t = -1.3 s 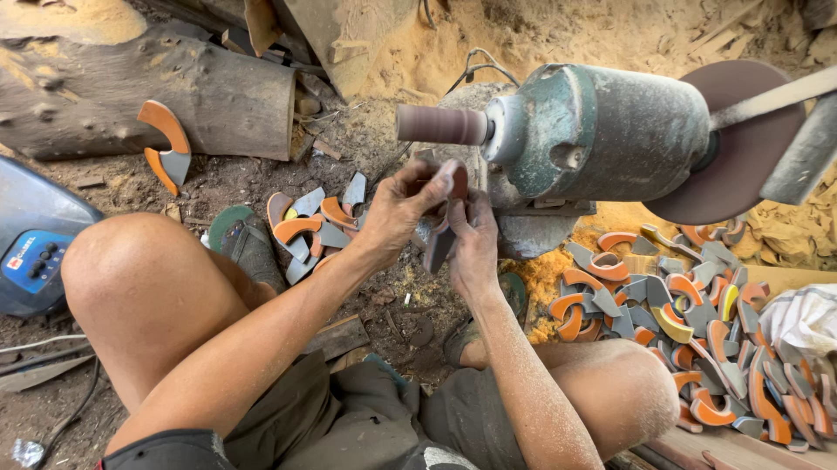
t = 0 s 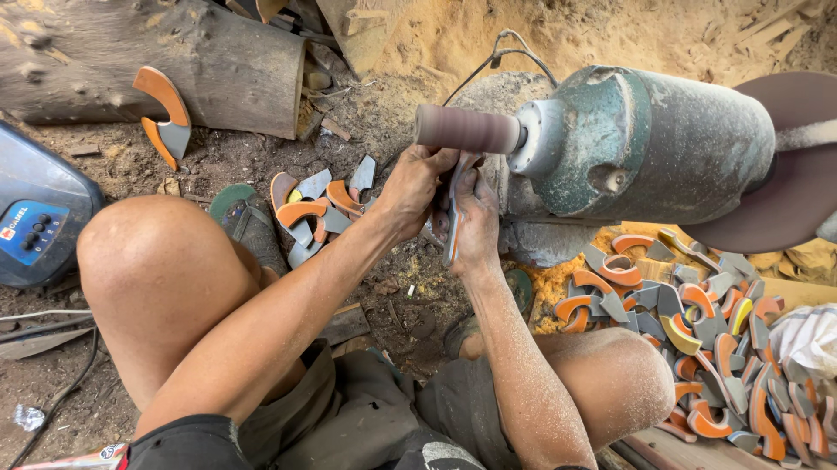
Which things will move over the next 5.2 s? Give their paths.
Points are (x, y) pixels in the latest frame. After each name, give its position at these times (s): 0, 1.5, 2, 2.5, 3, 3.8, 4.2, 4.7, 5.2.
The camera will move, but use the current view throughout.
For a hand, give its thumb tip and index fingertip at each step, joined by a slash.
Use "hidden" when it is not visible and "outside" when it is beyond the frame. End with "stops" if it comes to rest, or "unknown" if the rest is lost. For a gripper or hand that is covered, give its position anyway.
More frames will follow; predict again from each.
curved orange and grey handle piece: (456, 206) (489, 117) (480, 137) (474, 137) (471, 161) (472, 188) (479, 152) (475, 178) (484, 167)
left hand: (456, 145)/(470, 145) (462, 107)/(474, 103) (463, 155)/(473, 151) (463, 122)/(466, 109) (463, 150)/(465, 155) (450, 181)/(466, 162) (466, 151)/(474, 148) (455, 169)/(469, 156) (468, 151)/(481, 154)
right hand: (473, 170)/(449, 181) (451, 156)/(447, 162) (449, 204)/(452, 199) (456, 183)/(478, 179) (456, 198)/(471, 202) (481, 216)/(481, 218) (475, 184)/(483, 181) (485, 210)/(479, 212) (492, 199)/(489, 197)

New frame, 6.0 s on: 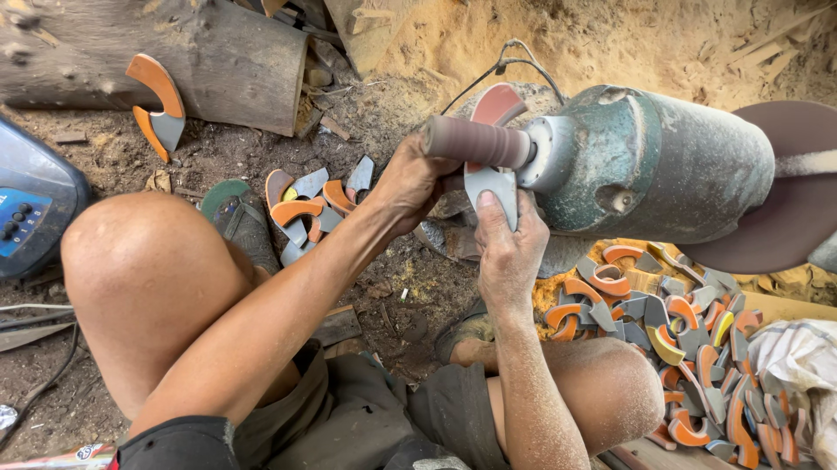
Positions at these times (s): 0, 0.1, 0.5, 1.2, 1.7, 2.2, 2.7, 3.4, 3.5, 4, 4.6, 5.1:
curved orange and grey handle piece: (484, 163) (482, 172) (472, 192) (451, 223) (456, 193) (464, 163) (463, 173) (467, 170) (469, 166) (461, 167) (463, 204) (462, 191)
left hand: (467, 158)/(476, 142) (462, 166)/(471, 149) (450, 179)/(457, 166) (423, 188)/(436, 184) (437, 114)/(458, 117) (446, 65)/(466, 66) (456, 86)/(468, 92) (446, 83)/(460, 82) (446, 78)/(464, 79) (447, 81)/(464, 79) (460, 120)/(485, 141) (462, 111)/(485, 120)
right hand: (489, 199)/(486, 192) (491, 205)/(484, 200) (490, 222)/(482, 211) (467, 244)/(467, 240) (478, 208)/(440, 199) (486, 181)/(463, 171) (480, 198)/(458, 190) (487, 190)/(470, 184) (488, 183)/(471, 177) (478, 187)/(463, 176) (467, 227)/(455, 208) (472, 210)/(452, 195)

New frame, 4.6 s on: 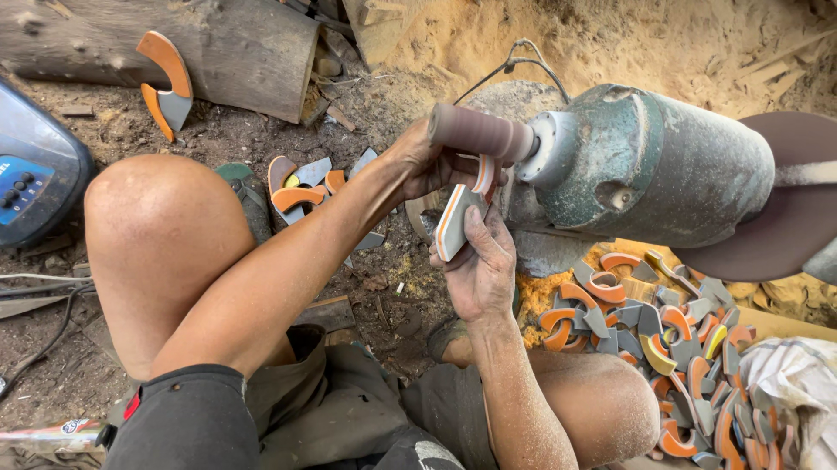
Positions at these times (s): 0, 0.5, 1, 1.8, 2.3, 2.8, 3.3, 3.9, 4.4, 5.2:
curved orange and grey handle piece: (475, 193) (474, 181) (468, 191) (469, 188) (480, 152) (457, 217) (462, 198) (453, 192) (486, 131) (491, 132)
left hand: (477, 111)/(499, 134) (479, 103)/(499, 115) (473, 114)/(496, 134) (471, 125)/(483, 140) (473, 73)/(482, 63) (464, 160)/(477, 158) (469, 144)/(484, 146) (457, 137)/(469, 130) (466, 147)/(473, 148) (460, 149)/(470, 148)
right hand: (478, 214)/(466, 197) (484, 198)/(465, 184) (475, 211)/(458, 198) (482, 204)/(456, 191) (494, 165)/(474, 170) (476, 225)/(447, 232) (479, 175)/(450, 198) (428, 225)/(437, 237) (443, 177)/(455, 191) (442, 177)/(452, 190)

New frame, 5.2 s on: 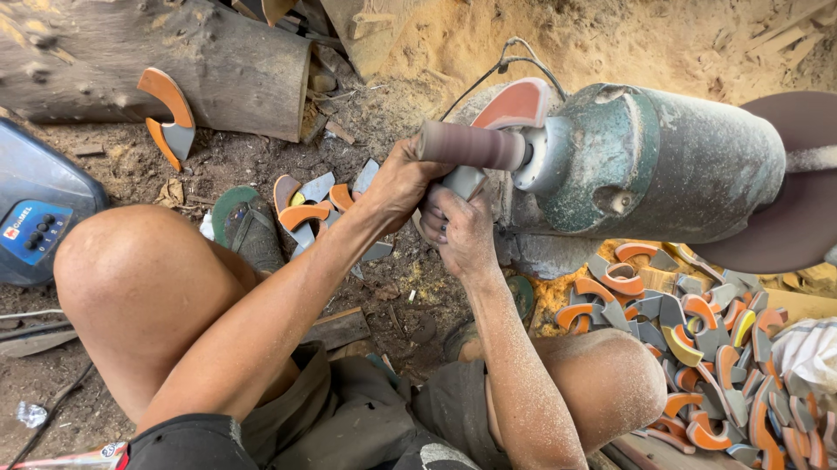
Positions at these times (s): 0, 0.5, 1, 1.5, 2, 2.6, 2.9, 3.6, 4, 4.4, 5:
curved orange and grey handle piece: (481, 144) (475, 145) (478, 136) (442, 181) (464, 267) (471, 188) (474, 174) (470, 182) (466, 209) (468, 179) (468, 207)
left hand: (452, 163)/(462, 160) (466, 163)/(476, 149) (474, 156)/(479, 145) (432, 185)/(441, 167) (439, 241)/(464, 225) (457, 166)/(465, 148) (462, 133)/(467, 120) (465, 153)/(468, 139) (460, 172)/(472, 154) (458, 146)/(465, 123) (469, 166)/(477, 161)
right hand: (434, 194)/(445, 207) (463, 189)/(471, 177) (468, 185)/(473, 186) (444, 225)/(441, 204) (440, 243)/(440, 245) (443, 200)/(445, 203) (447, 183)/(450, 189) (443, 195)/(448, 198) (439, 222)/(445, 233) (440, 198)/(445, 206) (442, 220)/(447, 235)

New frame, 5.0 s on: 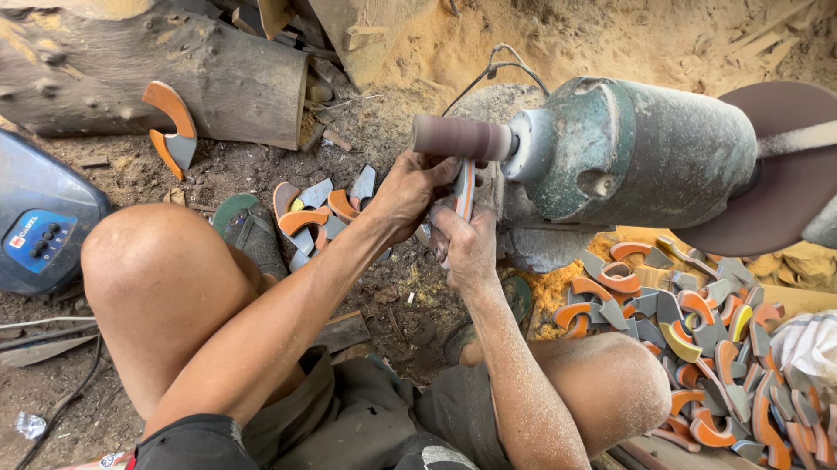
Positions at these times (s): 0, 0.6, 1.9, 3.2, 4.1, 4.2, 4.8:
curved orange and grey handle piece: (463, 201) (463, 189) (448, 195) (455, 220) (464, 174) (461, 182) (461, 224)
left hand: (463, 162)/(471, 157) (458, 155)/(473, 143) (440, 153)/(446, 145) (444, 169)/(461, 162) (455, 126)/(466, 109) (455, 129)/(463, 114) (461, 177)/(477, 161)
right hand: (438, 214)/(443, 228) (449, 209)/(456, 225) (434, 187)/(437, 201) (457, 202)/(445, 203) (475, 150)/(453, 158) (467, 162)/(451, 168) (473, 203)/(450, 206)

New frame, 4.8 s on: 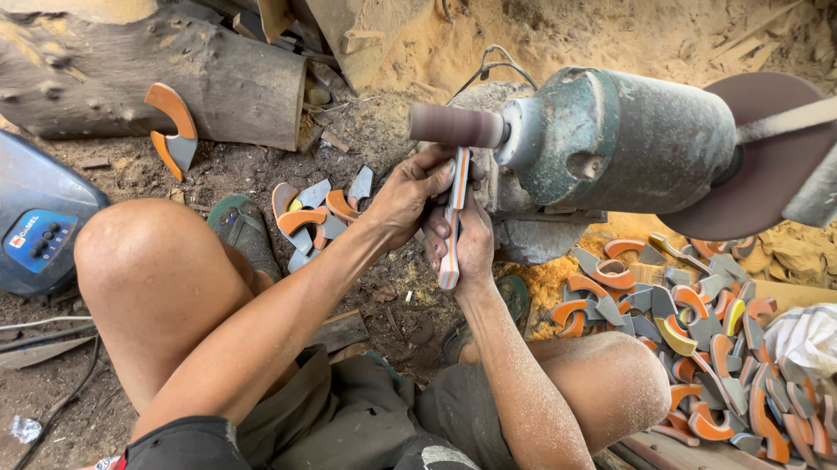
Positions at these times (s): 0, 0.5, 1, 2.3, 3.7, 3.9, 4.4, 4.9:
curved orange and grey handle piece: (455, 213) (463, 202) (469, 164) (451, 175) (605, 334) hidden hidden hidden
curved orange and grey handle piece: hidden hidden hidden hidden (356, 236) (361, 242) (438, 257) (446, 197)
left hand: (455, 167)/(470, 152) (447, 145)/(466, 144) (449, 109)/(476, 114) (447, 134)/(456, 128) (351, 242)/(353, 231) (355, 249)/(357, 236) (411, 245)/(430, 244) (436, 174)/(444, 155)
right hand: (467, 192)/(445, 196) (479, 169)/(460, 174) (478, 149)/(471, 154) (465, 157)/(444, 162) (601, 336)/(614, 326) (646, 340)/(678, 334) (425, 283)/(433, 261) (417, 221)/(416, 219)

